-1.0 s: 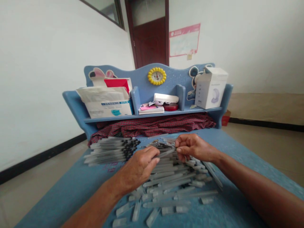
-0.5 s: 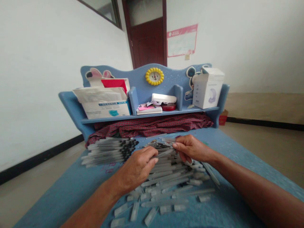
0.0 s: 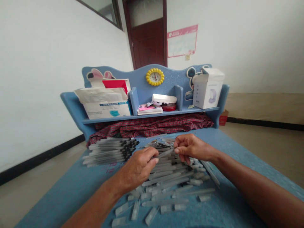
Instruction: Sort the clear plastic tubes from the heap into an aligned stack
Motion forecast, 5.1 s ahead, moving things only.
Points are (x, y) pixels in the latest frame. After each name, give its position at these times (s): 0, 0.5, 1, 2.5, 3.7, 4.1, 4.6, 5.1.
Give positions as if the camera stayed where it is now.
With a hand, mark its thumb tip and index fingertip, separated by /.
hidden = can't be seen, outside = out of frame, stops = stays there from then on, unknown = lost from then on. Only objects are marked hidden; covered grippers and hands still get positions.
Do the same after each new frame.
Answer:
clear plastic pen tube: (165, 153) (164, 153) (165, 156) (132, 141) (145, 117) hidden hidden hidden
left hand: (157, 159)/(158, 162) (157, 161)/(157, 165) (160, 165)/(158, 168) (138, 139)/(138, 141) (148, 123)/(148, 127) (159, 147)/(160, 148) (157, 146)/(157, 147) (114, 158)/(115, 159)
right hand: (172, 150)/(176, 152) (179, 153)/(181, 149) (193, 168)/(190, 165) (175, 149)/(180, 154) (181, 180)/(189, 183) (189, 189)/(190, 184) (212, 182)/(210, 180) (210, 179)/(211, 181)

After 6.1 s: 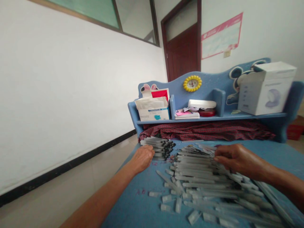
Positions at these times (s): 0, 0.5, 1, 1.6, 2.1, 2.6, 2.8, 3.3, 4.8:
left hand: (152, 156)/(152, 158) (168, 157)/(167, 159) (195, 160)/(197, 161) (194, 158)/(200, 155) (196, 155)/(199, 153) (197, 157)/(199, 155) (197, 157)/(199, 157) (201, 162)/(200, 171) (196, 158)/(195, 163)
right hand: (216, 160)/(219, 167) (211, 155)/(215, 165) (211, 151)/(217, 162) (213, 150)/(215, 151) (213, 146)/(216, 154) (211, 150)/(214, 152) (211, 152)/(213, 152) (216, 156)/(217, 156) (218, 143)/(226, 152)

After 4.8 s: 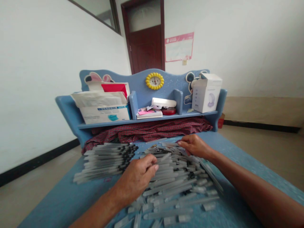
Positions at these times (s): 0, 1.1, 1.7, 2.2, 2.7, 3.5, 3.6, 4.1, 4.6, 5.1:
clear plastic pen tube: (162, 158) (140, 148) (151, 113) hidden hidden hidden hidden hidden hidden hidden
left hand: (158, 166)/(157, 171) (145, 146)/(144, 146) (156, 110)/(157, 113) (161, 151)/(163, 153) (137, 160)/(138, 163) (106, 178)/(108, 181) (107, 178)/(109, 180) (126, 164)/(128, 164) (164, 168)/(168, 163) (159, 170)/(162, 171)
right hand: (178, 144)/(185, 151) (176, 143)/(184, 151) (155, 135)/(163, 154) (188, 150)/(194, 155) (183, 148)/(188, 154) (181, 150)/(186, 157) (181, 150)/(186, 158) (178, 149)/(184, 158) (173, 154)/(182, 167) (171, 159)/(177, 166)

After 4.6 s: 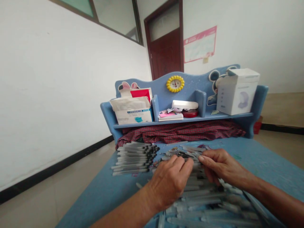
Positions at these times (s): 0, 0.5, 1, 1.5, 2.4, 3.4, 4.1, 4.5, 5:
clear plastic pen tube: (196, 163) (193, 164) (192, 164) (191, 164) (192, 162) (192, 162) (166, 150) (186, 145) (178, 116)
left hand: (188, 170)/(191, 165) (182, 170)/(185, 173) (181, 171)/(185, 173) (182, 172)/(185, 175) (186, 166)/(187, 171) (185, 166)/(186, 168) (172, 139)/(172, 142) (185, 131)/(186, 131) (163, 90)/(165, 91)
right hand: (198, 157)/(208, 172) (195, 162)/(202, 171) (194, 165)/(197, 167) (194, 162)/(201, 172) (206, 154)/(206, 154) (200, 157)/(206, 164) (205, 149)/(213, 157) (194, 176)/(199, 185) (186, 160)/(205, 183)

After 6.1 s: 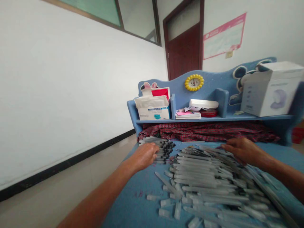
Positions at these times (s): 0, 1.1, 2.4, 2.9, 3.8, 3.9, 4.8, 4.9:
clear plastic pen tube: hidden (209, 154) (208, 154) (209, 154) (205, 154) (206, 154) (187, 136) (186, 135)
left hand: (155, 156)/(157, 157) (202, 158)/(203, 161) (200, 157)/(203, 160) (200, 158)/(203, 161) (199, 157)/(200, 160) (199, 157)/(201, 160) unknown
right hand: (221, 145)/(230, 154) (215, 150)/(222, 163) (214, 154)/(214, 154) (215, 151)/(217, 159) (225, 146)/(230, 154) (224, 145)/(231, 153) (225, 145)/(228, 150) (224, 148)/(226, 153)

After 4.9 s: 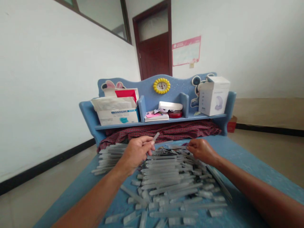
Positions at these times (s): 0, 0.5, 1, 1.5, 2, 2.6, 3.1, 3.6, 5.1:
clear plastic pen tube: (153, 141) (165, 138) hidden hidden hidden hidden hidden hidden hidden
left hand: (156, 144)/(156, 144) (164, 127)/(166, 127) (135, 102)/(132, 106) (168, 166)/(168, 168) (138, 156)/(138, 157) (116, 172)/(120, 174) (160, 161)/(163, 161) (169, 164)/(166, 166) (166, 165)/(166, 167)
right hand: (187, 148)/(189, 152) (168, 159)/(176, 170) (153, 193)/(167, 206) (191, 149)/(197, 154) (188, 145)/(193, 150) (187, 148)/(191, 155) (176, 153)/(183, 164) (174, 158)/(179, 164) (172, 159)/(174, 160)

